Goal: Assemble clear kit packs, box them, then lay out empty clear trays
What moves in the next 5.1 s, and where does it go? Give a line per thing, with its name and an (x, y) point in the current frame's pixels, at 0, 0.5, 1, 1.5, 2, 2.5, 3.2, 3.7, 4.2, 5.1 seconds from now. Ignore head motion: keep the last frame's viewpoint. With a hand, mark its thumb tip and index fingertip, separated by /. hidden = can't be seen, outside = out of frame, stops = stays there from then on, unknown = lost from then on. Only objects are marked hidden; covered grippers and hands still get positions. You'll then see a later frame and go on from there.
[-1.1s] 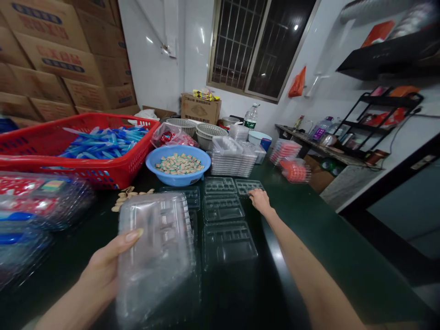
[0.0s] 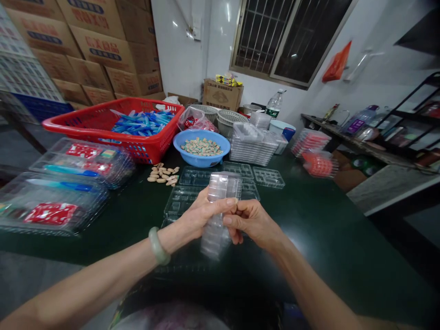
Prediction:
stack of clear plastic trays: (221, 214) (221, 215) (225, 209) (219, 205) (209, 200) (209, 203) (225, 215) (231, 222) (230, 223) (234, 219)
clear plastic tray: hidden hidden hidden (271, 207) (297, 188) (278, 192) stops
left hand: (238, 201)/(236, 205) (237, 201)/(232, 203) (247, 204)/(231, 175) (227, 197)/(227, 189) (212, 190)/(211, 185) (210, 189)/(213, 185) (229, 185)/(235, 200) (243, 195)/(244, 213) (247, 199)/(246, 205) (251, 212)/(248, 195)
right hand: (224, 219)/(230, 227) (224, 219)/(230, 230) (232, 221)/(235, 229) (294, 214)/(293, 228) (316, 206)/(314, 209) (286, 206)/(284, 208) (248, 216)/(246, 215) (231, 225)/(237, 232) (233, 225)/(236, 232) (258, 231)/(263, 246)

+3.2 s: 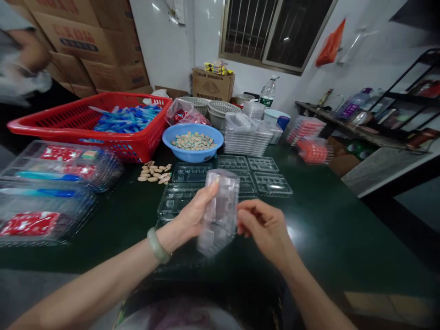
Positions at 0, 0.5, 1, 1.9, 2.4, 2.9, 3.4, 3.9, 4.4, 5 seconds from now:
stack of clear plastic trays: (219, 212) (225, 218) (225, 219) (228, 215) (193, 196) (200, 201) (206, 207) (238, 223) (234, 228) (233, 227)
clear plastic tray: hidden hidden hidden (250, 222) (301, 217) (289, 211) (279, 206) (284, 210) stops
left hand: (220, 180)/(229, 194) (236, 190)/(239, 208) (240, 193)/(241, 199) (245, 206)/(243, 189) (191, 176)/(197, 168) (200, 182)/(203, 170) (205, 184)/(209, 172) (252, 202)/(250, 198) unknown
right hand: (243, 210)/(241, 209) (225, 222)/(233, 228) (228, 221)/(232, 228) (254, 225)/(260, 240) (320, 221)/(323, 231) (297, 231)/(295, 218) (288, 222)/(277, 218) (235, 237)/(241, 242) (235, 232)/(240, 241) (237, 230)/(240, 240)

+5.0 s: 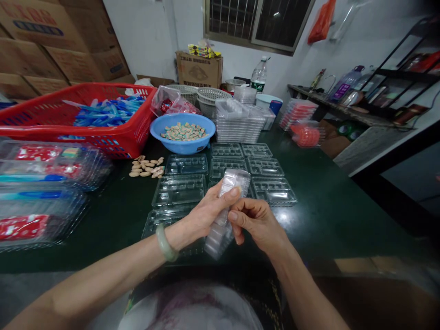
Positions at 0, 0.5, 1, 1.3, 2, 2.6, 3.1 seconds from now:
stack of clear plastic trays: (227, 212) (229, 200) (242, 216) (241, 224) (235, 221) (247, 216) (246, 227)
left hand: (240, 187)/(242, 190) (253, 194)/(228, 163) (264, 217)/(249, 174) (264, 220)/(253, 180) (253, 204)/(249, 183) (271, 223)/(252, 179) (267, 226)/(268, 198)
right hand: (231, 214)/(235, 223) (237, 216)/(235, 220) (250, 229)/(248, 238) (249, 228)/(252, 244) (241, 226)/(247, 238) (254, 227)/(261, 245) (253, 229)/(264, 248)

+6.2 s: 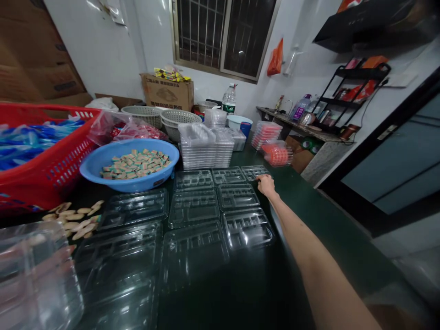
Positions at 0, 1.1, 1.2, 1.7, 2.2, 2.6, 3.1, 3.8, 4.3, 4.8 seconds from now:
stack of clear plastic trays: hidden hidden (128, 277) (119, 329) (148, 291) (170, 323) (140, 280) (170, 321) (176, 328) (153, 323)
clear plastic tray: (256, 172) (259, 192) stops
right hand: (260, 183)/(256, 179) (240, 184)/(236, 185) (205, 213)/(205, 218) (123, 327)/(149, 315) (154, 309)/(167, 325) (178, 326)/outside (270, 302)/outside outside outside outside

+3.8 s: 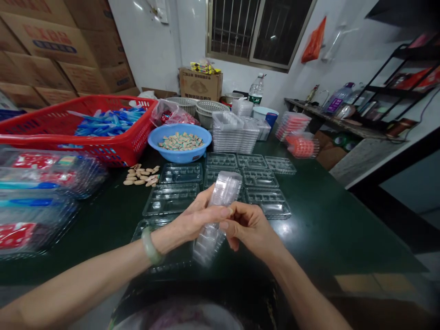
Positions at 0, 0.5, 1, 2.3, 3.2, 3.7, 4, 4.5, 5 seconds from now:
stack of clear plastic trays: (217, 217) (221, 220) (208, 216) (193, 201) (214, 209) (212, 213) (218, 209) (224, 223) (220, 213)
clear plastic tray: hidden hidden (242, 229) (294, 184) stops
left hand: (233, 209)/(234, 194) (242, 226)/(229, 180) (216, 208)/(222, 186) (190, 178)/(204, 177) (216, 185)/(229, 193) (220, 190)/(230, 197) (234, 200)/(228, 181) (236, 213)/(239, 195) (240, 210)/(233, 181)
right hand: (221, 223)/(226, 228) (230, 235)/(242, 246) (251, 231)/(263, 249) (297, 193)/(299, 190) (218, 210)/(224, 218) (214, 213)/(221, 222) (221, 216)/(220, 225) (229, 228)/(242, 243) (239, 218)/(243, 224)

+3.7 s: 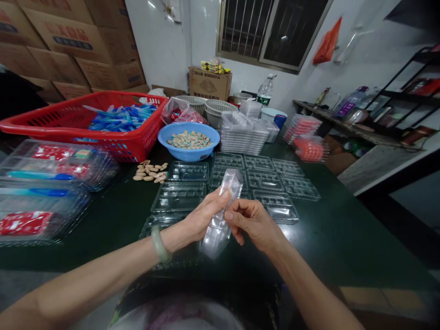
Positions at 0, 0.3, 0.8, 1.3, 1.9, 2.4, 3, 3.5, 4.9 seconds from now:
stack of clear plastic trays: (222, 213) (228, 210) (235, 224) (230, 214) (214, 194) (190, 187) (201, 193) (279, 228) (243, 251)
clear plastic tray: hidden hidden hidden (247, 215) (260, 212) (328, 221) (314, 211) stops
left hand: (233, 190)/(239, 198) (246, 201)/(238, 181) (249, 215)/(250, 196) (251, 211)/(243, 181) (228, 187)/(222, 171) (195, 168)/(203, 165) (201, 169)/(214, 169) (275, 259)/(280, 199) (227, 277)/(237, 259)
right hand: (225, 213)/(230, 223) (231, 217)/(230, 226) (241, 229)/(253, 246) (250, 220)/(253, 226) (282, 209)/(287, 214) (351, 228)/(369, 233) (332, 218)/(343, 222) (292, 244)/(280, 223) (265, 270)/(269, 253)

